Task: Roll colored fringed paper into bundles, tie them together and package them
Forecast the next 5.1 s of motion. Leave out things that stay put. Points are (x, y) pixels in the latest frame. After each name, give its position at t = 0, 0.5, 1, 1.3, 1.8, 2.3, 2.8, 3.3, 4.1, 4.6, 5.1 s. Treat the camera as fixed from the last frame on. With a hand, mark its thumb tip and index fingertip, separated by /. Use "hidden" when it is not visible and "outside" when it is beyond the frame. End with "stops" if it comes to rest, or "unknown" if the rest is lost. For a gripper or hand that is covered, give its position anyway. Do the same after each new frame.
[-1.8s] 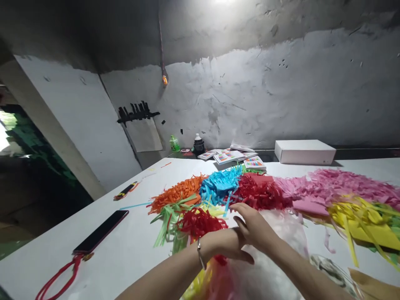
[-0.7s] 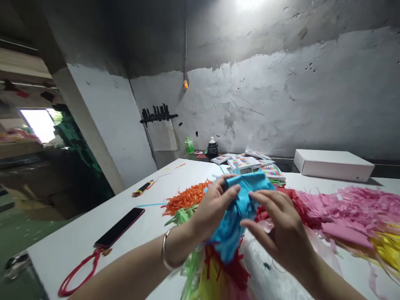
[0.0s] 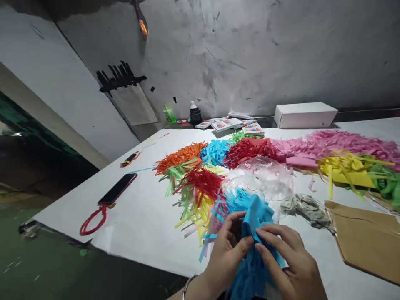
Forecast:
right hand: (262, 247)/(257, 235) (268, 245)/(262, 245) (268, 245)/(261, 247) (267, 244)/(261, 249) (267, 243)/(262, 250) (274, 242)/(268, 240) (270, 257)/(266, 250) (272, 246)/(269, 248) (269, 258)/(268, 253) (271, 253)/(268, 256) (269, 253)/(267, 255)

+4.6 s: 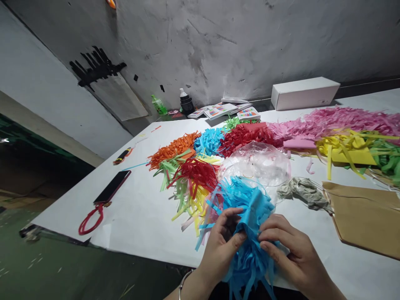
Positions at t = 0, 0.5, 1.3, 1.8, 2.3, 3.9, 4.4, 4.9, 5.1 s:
thick stack of blue fringed paper: (250, 227) (250, 228) (250, 228) (251, 228) (251, 226) (215, 171) (204, 126) (209, 138) (209, 138)
blue fringed tissue sheet: hidden hidden hidden hidden hidden (303, 168) (230, 142) (212, 143) (222, 157)
blue fringed tissue sheet: hidden hidden hidden hidden hidden (303, 168) (229, 142) (211, 143) (220, 157)
left hand: (246, 231)/(242, 211) (246, 231)/(242, 212) (246, 232)/(242, 213) (246, 234)/(242, 213) (251, 237)/(245, 210) (161, 137)/(159, 142) (177, 98)/(175, 96) (214, 150)/(217, 135) (214, 166)/(225, 160)
right hand: (264, 242)/(261, 245) (262, 242)/(260, 245) (262, 240)/(261, 246) (264, 239)/(264, 246) (275, 227)/(271, 229) (324, 165)/(327, 155) (237, 114)/(236, 115) (220, 138)/(213, 137) (230, 156)/(221, 150)

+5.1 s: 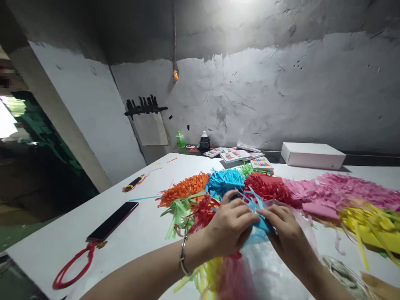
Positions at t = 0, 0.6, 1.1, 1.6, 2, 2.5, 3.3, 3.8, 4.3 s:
blue fringed tissue sheet: (259, 221) outside outside outside outside outside outside outside outside
blue fringed tissue sheet: (259, 221) outside outside outside outside outside outside stops
left hand: (254, 231)/(265, 226) outside outside outside outside outside outside outside outside
right hand: (267, 221)/(257, 211) outside outside outside outside outside outside outside outside

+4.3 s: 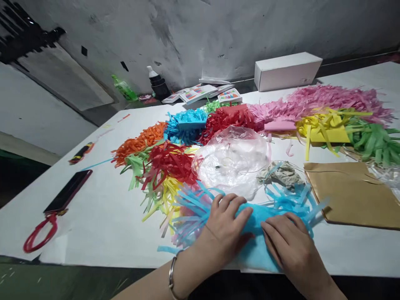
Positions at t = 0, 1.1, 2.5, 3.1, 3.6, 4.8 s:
blue fringed tissue sheet: (258, 218) (246, 223) (245, 231) (250, 236) (252, 234) (260, 210)
left hand: (250, 225)/(250, 213) (237, 226)/(235, 228) (236, 230)/(239, 232) (241, 233)/(241, 237) (239, 233)/(239, 236) (249, 248)/(249, 244)
right hand: (265, 230)/(258, 227) (259, 225)/(255, 225) (257, 234)/(252, 241) (263, 237)/(255, 243) (267, 227)/(264, 233) (313, 223)/(295, 203)

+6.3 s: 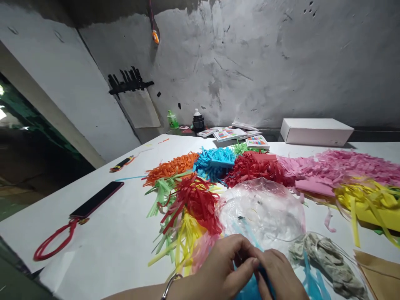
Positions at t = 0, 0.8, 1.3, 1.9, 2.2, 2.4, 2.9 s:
blue fringed tissue sheet: (259, 271) (260, 262) (260, 257) (257, 259) (257, 260) (257, 265) (258, 266)
small dark twist tie: (241, 218) (241, 217) (259, 244) (253, 247) (253, 247) (256, 259) (260, 260)
left hand: (259, 265)/(255, 268) (235, 220)/(240, 224) (265, 261)/(252, 255) (268, 270)/(246, 257) (263, 259)/(250, 252) (259, 268)/(254, 250) (257, 271)/(258, 267)

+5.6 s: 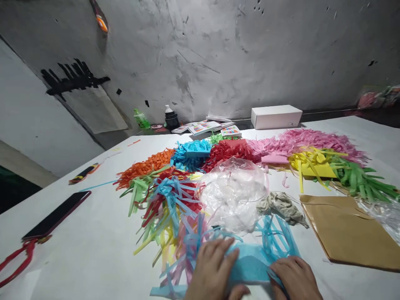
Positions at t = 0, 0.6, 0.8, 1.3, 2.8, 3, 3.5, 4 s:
blue fringed tissue sheet: (251, 262) (253, 262) (256, 262) (249, 258) (242, 264) (244, 267) (240, 266) (239, 264)
left hand: (245, 283)/(239, 251) (234, 257)/(238, 259) (234, 257)/(237, 258) (236, 261)/(239, 253) (235, 263)/(240, 271) (233, 271)/(236, 276) (227, 260)/(230, 263) (234, 266)/(237, 269)

